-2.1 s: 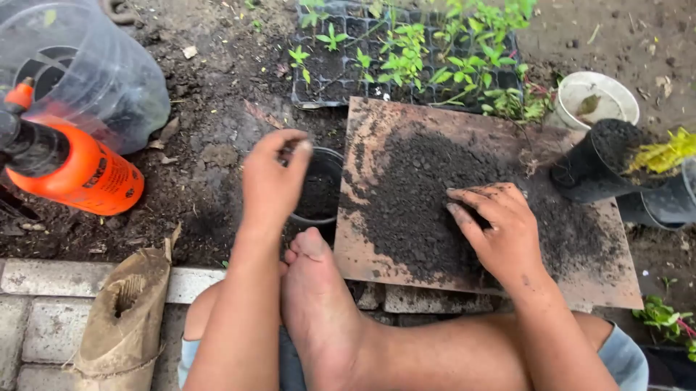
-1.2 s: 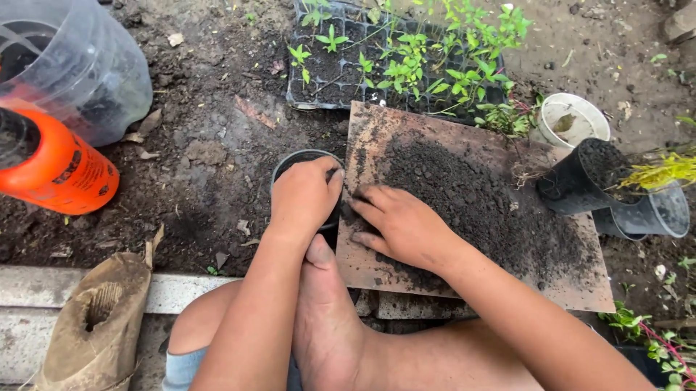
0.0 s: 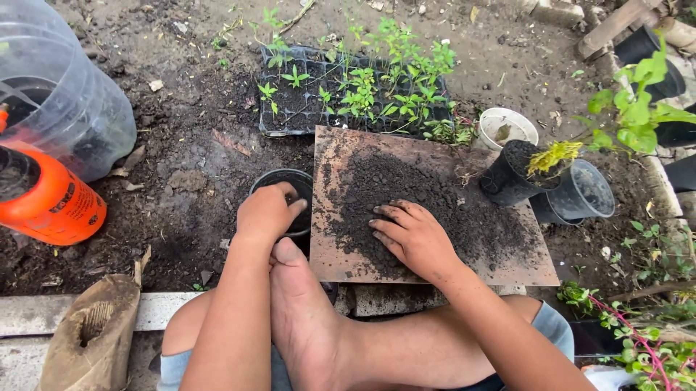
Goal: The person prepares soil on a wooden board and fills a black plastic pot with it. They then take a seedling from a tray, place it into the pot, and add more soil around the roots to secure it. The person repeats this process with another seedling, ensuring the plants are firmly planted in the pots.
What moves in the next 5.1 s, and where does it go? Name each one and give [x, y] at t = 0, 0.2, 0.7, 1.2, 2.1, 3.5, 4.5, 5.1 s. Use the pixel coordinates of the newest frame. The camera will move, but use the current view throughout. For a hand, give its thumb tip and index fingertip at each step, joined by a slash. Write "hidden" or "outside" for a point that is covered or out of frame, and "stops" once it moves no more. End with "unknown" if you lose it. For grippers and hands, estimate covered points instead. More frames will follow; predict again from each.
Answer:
left hand: [297, 205]/[291, 200] [306, 185]/[310, 174] [332, 248]/[342, 233] [340, 259]/[343, 241] [410, 250]/[394, 200] [406, 236]/[406, 223] [278, 204]/[280, 191] [281, 202]/[286, 192]
right hand: [380, 233]/[374, 223] [392, 233]/[379, 219] [405, 237]/[392, 221] [390, 227]/[379, 210] [428, 231]/[424, 217] [421, 242]/[415, 220] [360, 204]/[353, 191] [311, 221]/[311, 197]

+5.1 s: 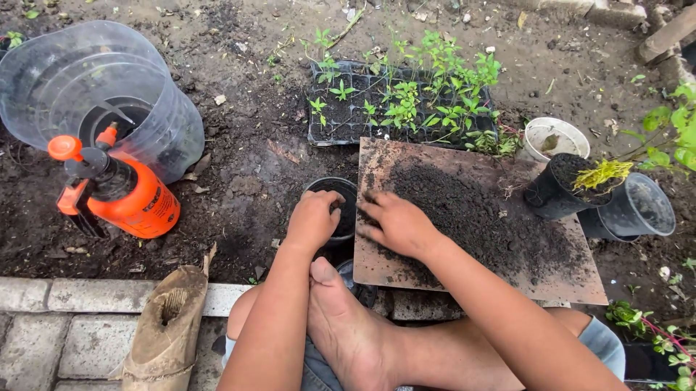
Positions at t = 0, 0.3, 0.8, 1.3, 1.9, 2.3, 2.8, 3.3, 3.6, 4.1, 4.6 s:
left hand: [335, 210]/[339, 201] [342, 208]/[345, 199] [402, 223]/[395, 201] [460, 247]/[460, 222] [460, 242]/[460, 230] [454, 243]/[460, 221] [443, 240]/[435, 199] [452, 232]/[444, 200] [449, 228]/[447, 204] [443, 227]/[443, 204] [449, 230]/[452, 213]
right hand: [363, 229]/[363, 206] [405, 243]/[402, 233] [471, 250]/[452, 235] [479, 242]/[480, 218] [487, 241]/[482, 225] [477, 237]/[478, 216] [473, 184]/[475, 177] [457, 203]/[457, 190] [462, 202]/[466, 198] [480, 196]/[482, 208] [473, 204]/[467, 208]

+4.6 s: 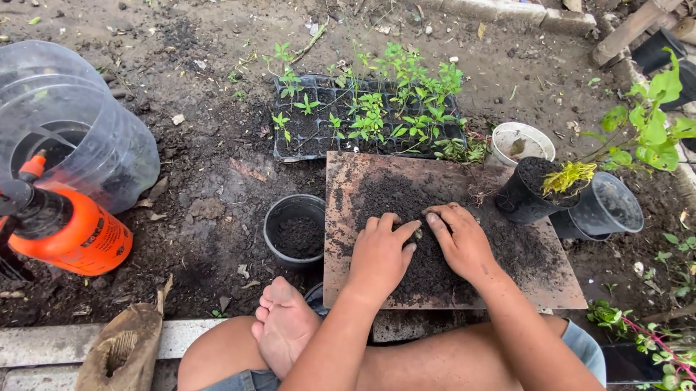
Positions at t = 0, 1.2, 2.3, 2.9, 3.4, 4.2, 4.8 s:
left hand: [411, 244]/[414, 225] [408, 237]/[411, 232] [409, 236]/[414, 235] [409, 234]/[411, 227] [411, 232]/[416, 225] stops
right hand: [433, 215]/[429, 219] [423, 234]/[420, 229] [423, 236]/[423, 230] [424, 235]/[420, 230] [430, 229]/[425, 230] [430, 226]/[429, 221] [436, 221]/[435, 219]

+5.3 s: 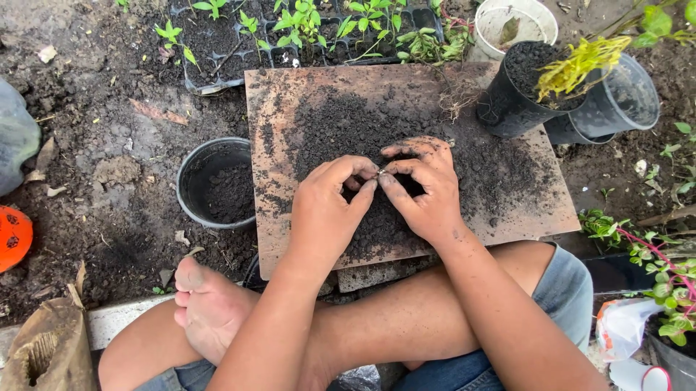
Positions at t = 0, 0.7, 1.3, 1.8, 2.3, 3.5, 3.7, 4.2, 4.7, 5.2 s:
black plastic pot: [219, 182] [219, 182] [219, 182] [219, 182] [219, 182] [170, 180] [117, 187] [151, 182] [269, 177] [279, 168]
small pale bit of debris: [380, 173] [444, 173] stops
left hand: [367, 183]/[373, 171] [371, 203]/[374, 168] [352, 189]/[356, 163] [230, 183]/[234, 159] [205, 191]/[206, 165] [117, 202]/[108, 203] [46, 223]/[43, 210] [77, 214]/[76, 194] [201, 192]/[195, 167] [226, 185]/[219, 186]
right hand: [383, 172]/[383, 172] [390, 203]/[390, 163] [391, 181]/[387, 152] [294, 157]/[304, 140] [201, 184]/[204, 155] [330, 217]/[338, 210] [353, 216]/[355, 205] [281, 241]/[272, 211] [355, 198]/[356, 181] [373, 194]/[382, 186]

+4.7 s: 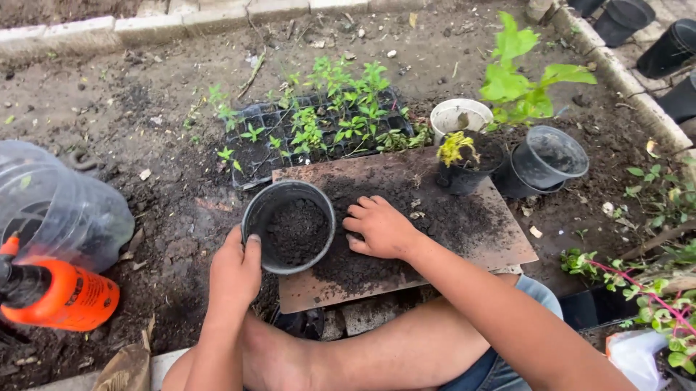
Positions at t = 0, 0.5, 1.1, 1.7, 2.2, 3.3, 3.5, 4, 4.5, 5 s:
black plastic pot: [288, 227] [296, 222] [299, 225] [303, 223] stops
left hand: [245, 237]/[240, 224] [260, 233]/[255, 236] [261, 218]/[252, 202] [264, 220]/[264, 202] [259, 222]/[266, 199] [263, 217]/[261, 192] [259, 218]/[254, 194] [261, 217]/[261, 193] [262, 216]/[263, 192] [261, 218]/[261, 197]
right hand: [351, 239]/[351, 227] [363, 233]/[370, 227] [357, 218]/[371, 223] [333, 159]/[333, 170] [297, 255]/[299, 248] [356, 221]/[352, 199] [364, 212]/[361, 201] [377, 171]/[379, 189] [292, 205]/[292, 197] [359, 163]/[362, 153]

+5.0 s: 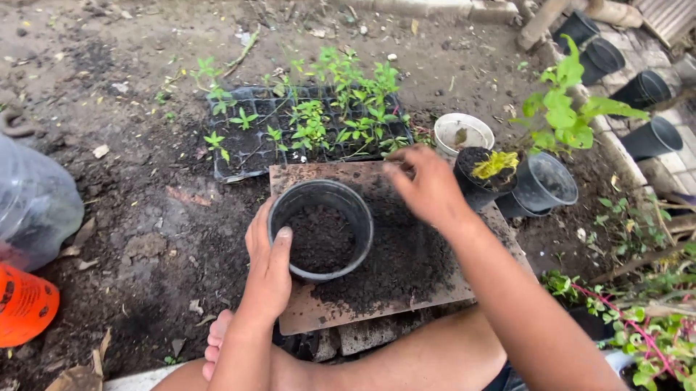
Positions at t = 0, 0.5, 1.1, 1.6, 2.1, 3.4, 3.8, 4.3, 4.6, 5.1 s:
black plastic pot: [321, 230] [325, 233] [328, 233] [324, 235] [328, 242] stops
seedling with red flowers: [411, 142] [405, 151] [407, 116] [377, 100] [329, 180] [321, 180] [315, 169] [324, 184] [323, 171] [315, 163]
left hand: [282, 224]/[274, 198] [288, 234]/[281, 201] [288, 234]/[282, 203] [285, 226]/[273, 199] [319, 247]/[312, 236] [326, 226]/[299, 260] [318, 224]/[291, 258] [329, 234]/[298, 277] [330, 236]/[309, 259] [331, 235]/[314, 231]
right hand: [387, 172]/[390, 160] [425, 177]/[423, 167] [422, 156]/[426, 146] [351, 187]/[354, 173] [326, 238]/[326, 233] [379, 254]/[383, 245] [376, 190]/[375, 182] [353, 231]/[353, 222] [389, 260]/[392, 221] [382, 266]/[387, 247]

